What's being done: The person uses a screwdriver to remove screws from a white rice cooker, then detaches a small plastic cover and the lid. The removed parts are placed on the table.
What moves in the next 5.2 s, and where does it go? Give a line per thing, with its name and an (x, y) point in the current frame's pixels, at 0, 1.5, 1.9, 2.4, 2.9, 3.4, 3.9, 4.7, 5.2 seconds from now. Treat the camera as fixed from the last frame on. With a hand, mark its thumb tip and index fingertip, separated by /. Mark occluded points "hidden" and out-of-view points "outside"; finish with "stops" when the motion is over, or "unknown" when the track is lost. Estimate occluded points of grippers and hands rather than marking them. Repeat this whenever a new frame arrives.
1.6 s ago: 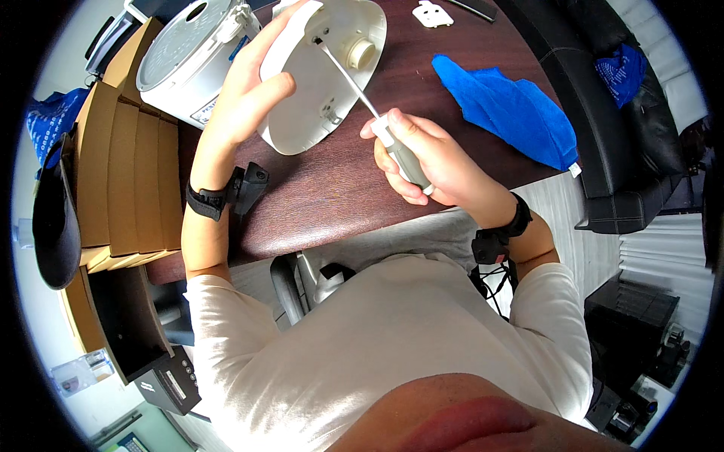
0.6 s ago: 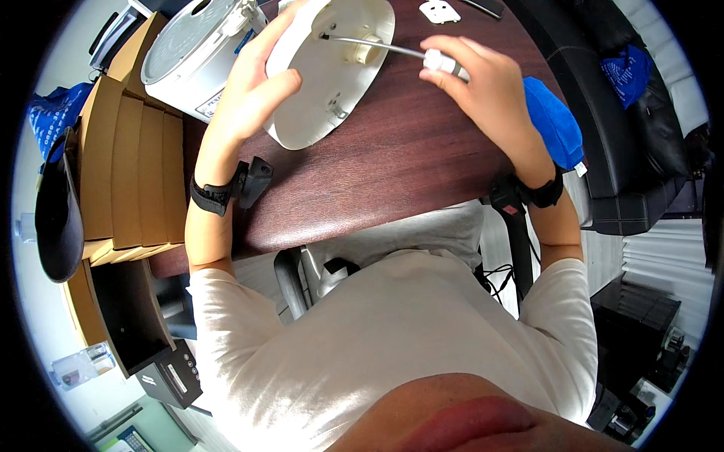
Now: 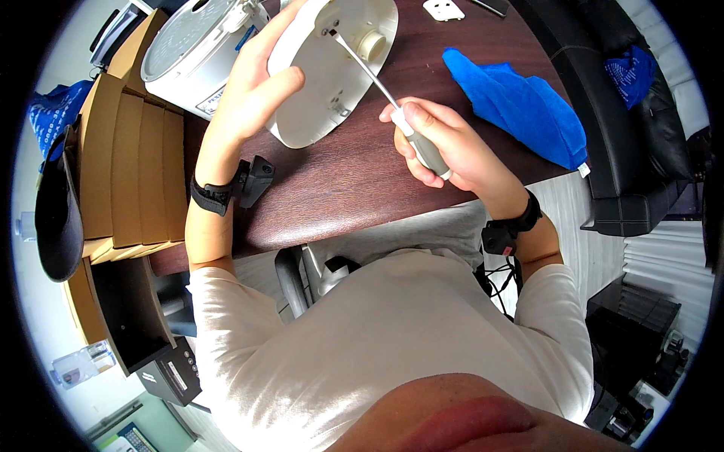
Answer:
gray and white screwdriver: (399, 114) (438, 47) (400, 115) (395, 115) (402, 118) (393, 115) (432, 58) (394, 113) (414, 83)
right hand: (411, 99)/(382, 122) (437, 62)/(441, 38) (405, 104)/(390, 135) (406, 95)/(380, 139) (416, 97)/(386, 141) (394, 112)/(388, 138) (431, 70)/(436, 51) (392, 111)/(379, 140) (407, 99)/(429, 89)

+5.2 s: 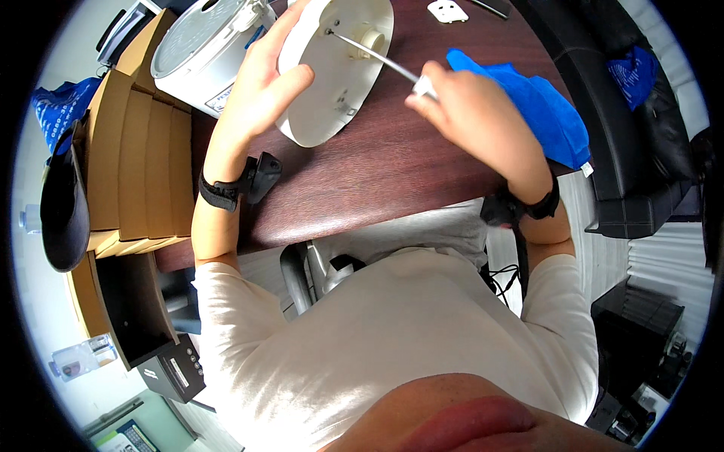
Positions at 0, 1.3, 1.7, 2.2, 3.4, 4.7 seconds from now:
gray and white screwdriver: (419, 82) (350, 49) (347, 51) (348, 52) (345, 49) outside
right hand: (411, 98)/(433, 88) (332, 46)/(342, 33) (335, 48)/(343, 28) (334, 47)/(339, 26) (329, 51)/(337, 32) (445, 6)/(455, 13)

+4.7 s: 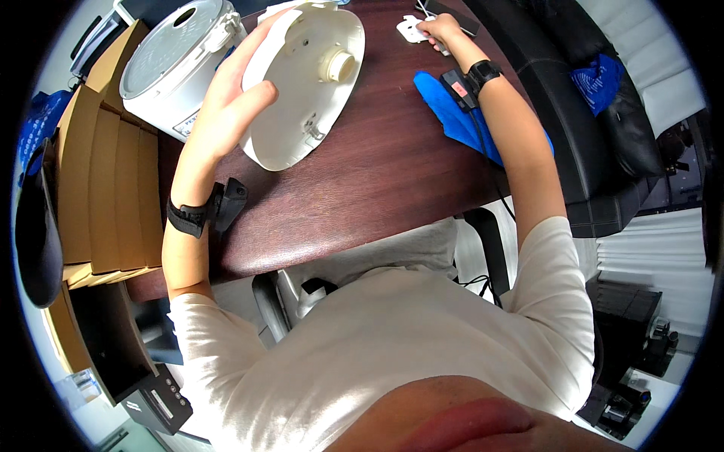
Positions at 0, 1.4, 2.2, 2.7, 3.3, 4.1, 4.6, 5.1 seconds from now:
gray and white screwdriver: (430, 19) (379, 103) (396, 42) (380, 112) (379, 116) (410, 46) (375, 115) (373, 116)
right hand: (413, 26)/(422, 33) (376, 113)/(363, 99) (414, 55)/(401, 34) (376, 113)/(361, 115) (377, 119)/(362, 120) (420, 60)/(412, 31) (374, 113)/(357, 117) (367, 123)/(357, 121)

